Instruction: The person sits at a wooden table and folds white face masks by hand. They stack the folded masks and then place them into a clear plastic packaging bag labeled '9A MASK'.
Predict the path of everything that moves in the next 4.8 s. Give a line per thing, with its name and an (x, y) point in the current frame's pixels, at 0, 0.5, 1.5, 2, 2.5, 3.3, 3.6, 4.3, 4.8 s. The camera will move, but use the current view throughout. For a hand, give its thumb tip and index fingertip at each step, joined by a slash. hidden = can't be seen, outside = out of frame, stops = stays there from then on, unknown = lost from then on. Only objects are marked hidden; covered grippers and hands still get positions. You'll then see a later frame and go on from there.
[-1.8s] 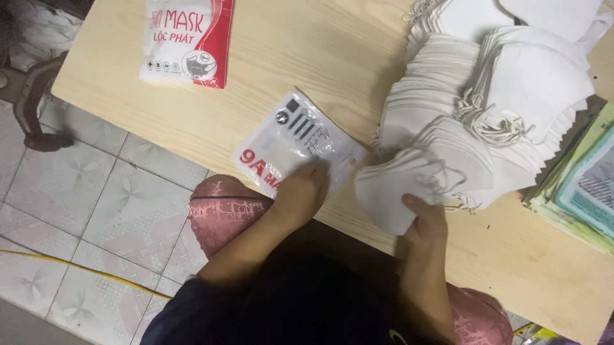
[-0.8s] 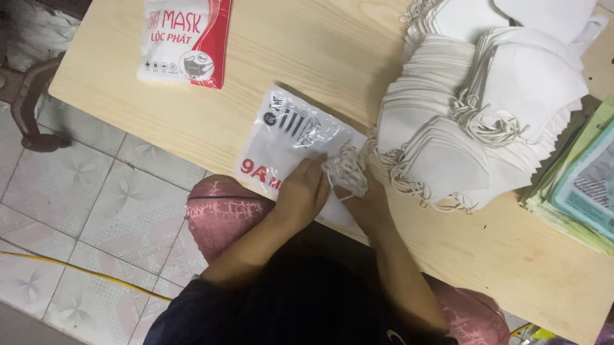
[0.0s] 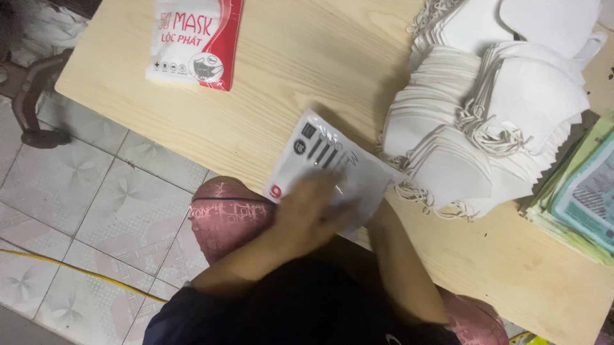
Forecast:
clear 9A MASK bag: (331, 172) (310, 184) (306, 140) (303, 148) (260, 123) (272, 41) (272, 39) (301, 61) (301, 61)
left hand: (353, 211)/(341, 173) (293, 169)/(284, 157) (327, 163)/(325, 121) (319, 160)/(314, 125) (296, 136)/(292, 103) (234, 36)/(216, 11) (240, 39)/(218, 12) (392, 180)/(400, 162) (404, 167)/(412, 162)
right hand: (361, 163)/(374, 147) (377, 153)/(386, 143) (327, 158)/(319, 131) (341, 186)/(367, 160) (296, 175)/(285, 133) (265, 86)/(269, 56) (260, 80)/(264, 51) (450, 180)/(464, 168) (452, 176)/(474, 183)

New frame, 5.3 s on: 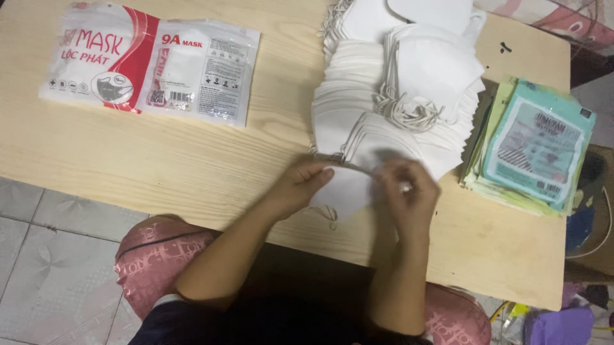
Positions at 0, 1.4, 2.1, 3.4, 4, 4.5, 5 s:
white face mask: hidden hidden hidden (380, 145) (395, 161) (349, 188) hidden
left hand: (329, 171)/(342, 168) (321, 158)/(340, 158) (324, 165)/(339, 159) (321, 158)/(338, 159) (318, 159)/(333, 153) (316, 157)/(331, 158) (320, 162)/(336, 167)
right hand: (376, 167)/(386, 172) (360, 180)/(369, 176) (391, 161)/(405, 149) (364, 169)/(368, 173) (417, 165)/(434, 167) (370, 185)/(378, 173) (357, 181)/(364, 173)

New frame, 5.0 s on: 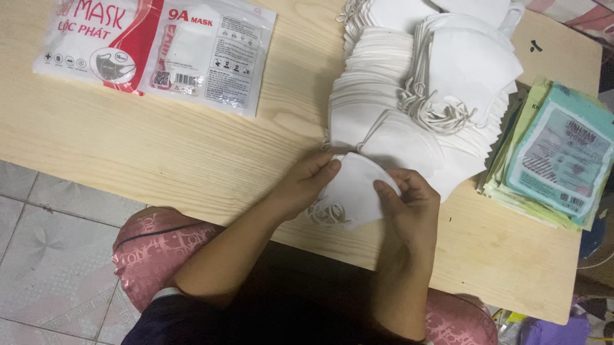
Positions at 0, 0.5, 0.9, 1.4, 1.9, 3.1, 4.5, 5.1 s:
white face mask: hidden hidden (403, 144) (425, 163) (365, 190) hidden hidden hidden
white face mask: hidden hidden hidden hidden hidden (408, 144) (381, 183) (363, 191)
left hand: (338, 161)/(354, 167) (335, 159)/(351, 159) (340, 164)/(353, 165) (338, 161)/(351, 161) (335, 156)/(351, 153) (342, 165)/(353, 154) (337, 161)/(349, 156) (351, 164)/(361, 155)
right hand: (375, 183)/(383, 175) (382, 188)/(388, 180) (394, 164)/(402, 165) (453, 176)/(463, 183) (384, 177)/(395, 176) (418, 154)/(438, 151) (406, 177)/(415, 174) (406, 173)/(413, 173)

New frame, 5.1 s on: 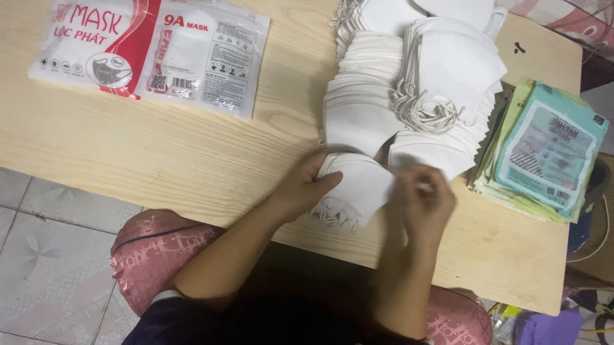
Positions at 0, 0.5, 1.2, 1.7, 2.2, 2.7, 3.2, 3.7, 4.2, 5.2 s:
white face mask: (427, 158) (424, 168) (358, 192) (364, 185) (361, 187) hidden hidden hidden hidden hidden
white face mask: hidden hidden hidden (424, 160) (430, 172) (440, 197) (367, 180) (407, 195) (363, 183) (360, 182)
white face mask: hidden hidden hidden hidden hidden hidden hidden hidden (438, 158) (442, 175)
left hand: (346, 162)/(355, 154) (336, 163)/(347, 136) (341, 165)/(350, 157) (342, 157)/(354, 155) (341, 167)/(351, 161) (332, 154)/(344, 152) (333, 150)/(349, 156) (343, 161)/(355, 149) (335, 158)/(352, 163) (334, 157)/(345, 160)
right hand: (400, 171)/(407, 171) (458, 164)/(463, 168) (379, 172)/(391, 174) (435, 166)/(456, 157) (459, 174)/(478, 167) (476, 189)/(476, 194) (402, 169)/(407, 169) (452, 186)/(457, 187) (401, 174)/(406, 173) (480, 187)/(487, 185)

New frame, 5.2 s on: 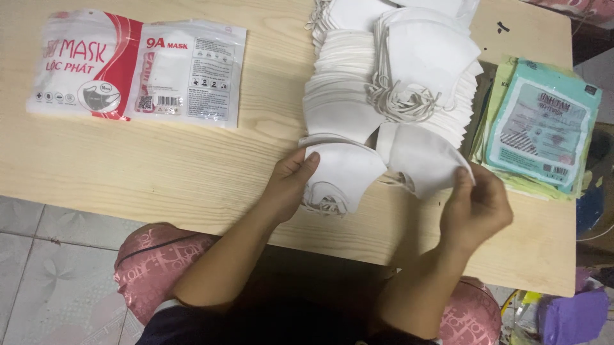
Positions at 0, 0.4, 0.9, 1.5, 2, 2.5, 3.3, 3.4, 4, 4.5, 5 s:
white face mask: (427, 161) (433, 163) (351, 180) (346, 175) (343, 174) hidden hidden hidden hidden hidden hidden
white face mask: hidden hidden hidden (399, 183) (401, 182) (354, 189) (349, 180) (350, 180) (345, 180) hidden hidden
white face mask: hidden hidden hidden hidden hidden (413, 147) (413, 152) (414, 153) (439, 174) (349, 182) (347, 179)
left hand: (315, 155)/(328, 157) (315, 155)/(327, 160) (310, 151)/(327, 147) (315, 155)/(327, 150) (312, 155)/(324, 151) (318, 161)/(333, 158) (322, 161)/(330, 157) (321, 161)/(329, 156) (319, 161)/(328, 157) (323, 165)/(330, 155) (320, 160)/(316, 136)
right hand: (465, 169)/(472, 166) (474, 178)/(480, 181) (387, 174)/(390, 168) (404, 186)/(434, 173) (416, 188)/(427, 187) (374, 183)/(382, 175) (444, 149)/(457, 146) (442, 154)/(454, 156) (483, 181)/(498, 185) (383, 171)/(389, 170) (446, 160)/(460, 164)

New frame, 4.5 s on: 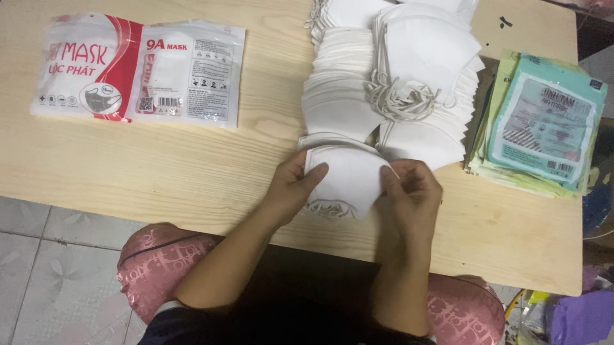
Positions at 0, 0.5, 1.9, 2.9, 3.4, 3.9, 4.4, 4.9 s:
stack of folded white masks: (343, 177) (348, 175) (340, 180) (340, 182) (387, 172) (405, 151) stops
white face mask: (424, 146) (421, 153) (395, 193) (285, 133) (293, 143) (340, 178) (325, 181) hidden
white face mask: hidden hidden hidden hidden hidden (408, 161) (359, 183) (342, 180)
left hand: (324, 164)/(331, 154) (321, 159)/(317, 135) (318, 164)/(329, 149) (239, 123)/(256, 112) (248, 125)/(265, 115) (312, 157)/(327, 157) (317, 155)/(333, 161) (318, 162)/(332, 162)
right hand: (384, 169)/(390, 168) (448, 157)/(463, 161) (437, 180)/(443, 177) (338, 181)/(378, 145) (386, 179)/(418, 152) (424, 163)/(445, 160) (356, 175)/(377, 166) (391, 164)/(400, 164)

